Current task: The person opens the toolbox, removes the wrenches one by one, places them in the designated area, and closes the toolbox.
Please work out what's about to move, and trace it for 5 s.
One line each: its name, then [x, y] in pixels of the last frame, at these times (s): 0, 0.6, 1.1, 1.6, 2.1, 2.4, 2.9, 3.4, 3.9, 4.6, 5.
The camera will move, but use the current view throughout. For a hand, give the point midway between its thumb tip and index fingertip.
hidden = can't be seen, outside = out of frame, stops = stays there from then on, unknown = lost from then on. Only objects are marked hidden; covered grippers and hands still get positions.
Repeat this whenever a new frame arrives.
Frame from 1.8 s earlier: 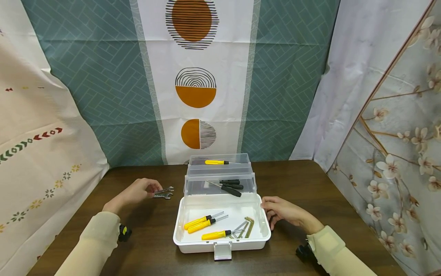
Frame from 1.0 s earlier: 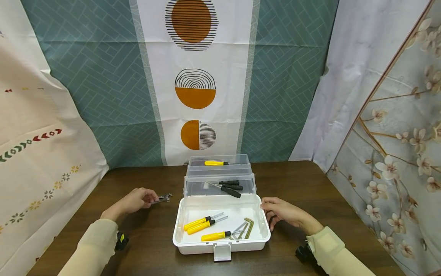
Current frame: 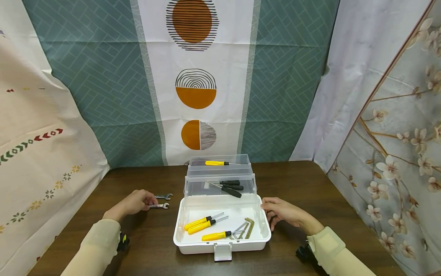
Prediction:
pair of silver wrenches: [157, 202] [143, 200] stops
left hand: [149, 208] [163, 197] [177, 182] [179, 175] [183, 177] [183, 177] [185, 177] [185, 179] [186, 177] [184, 170] [182, 167]
right hand: [260, 211] [260, 210] [260, 210] [260, 210] [264, 192] [261, 175] [252, 173] [249, 176] [249, 175] [253, 167] [255, 165]

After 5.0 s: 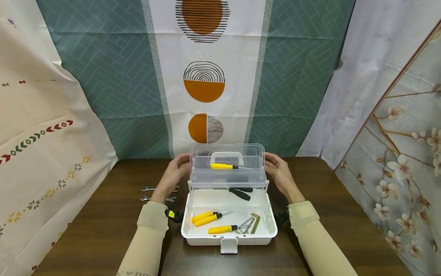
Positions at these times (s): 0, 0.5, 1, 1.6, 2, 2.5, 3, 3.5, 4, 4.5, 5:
white toolbox with clear lid: [228, 197] [229, 197] [229, 197] [229, 199] [229, 200] [229, 201] [228, 201] [230, 202] [229, 204] [229, 207] [230, 210]
left hand: [189, 160] [186, 157] [185, 156] [183, 160] [184, 159] [204, 158] [209, 165] [208, 168] [209, 170] [211, 175] [211, 188]
right hand: [262, 161] [265, 155] [268, 154] [270, 159] [271, 161] [271, 161] [266, 158] [250, 161] [250, 164] [251, 172] [253, 186]

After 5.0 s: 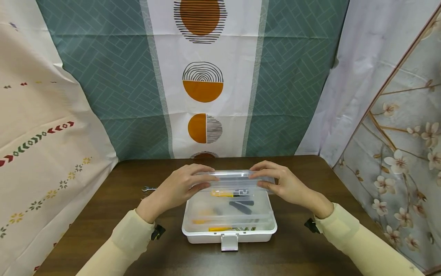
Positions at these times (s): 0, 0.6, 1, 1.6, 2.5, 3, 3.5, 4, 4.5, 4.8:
left hand: [211, 185] [212, 201] [210, 209] [212, 222] [212, 228] [219, 228] [233, 246] [233, 255] [234, 257] [237, 264]
right hand: [252, 183] [254, 200] [254, 210] [252, 222] [249, 222] stops

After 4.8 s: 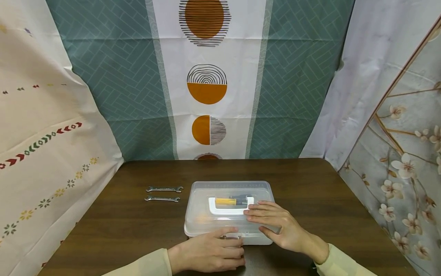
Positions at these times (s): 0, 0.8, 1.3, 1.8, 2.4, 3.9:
left hand: [238, 266] [238, 247] [235, 241] [235, 241] [235, 246] [236, 245]

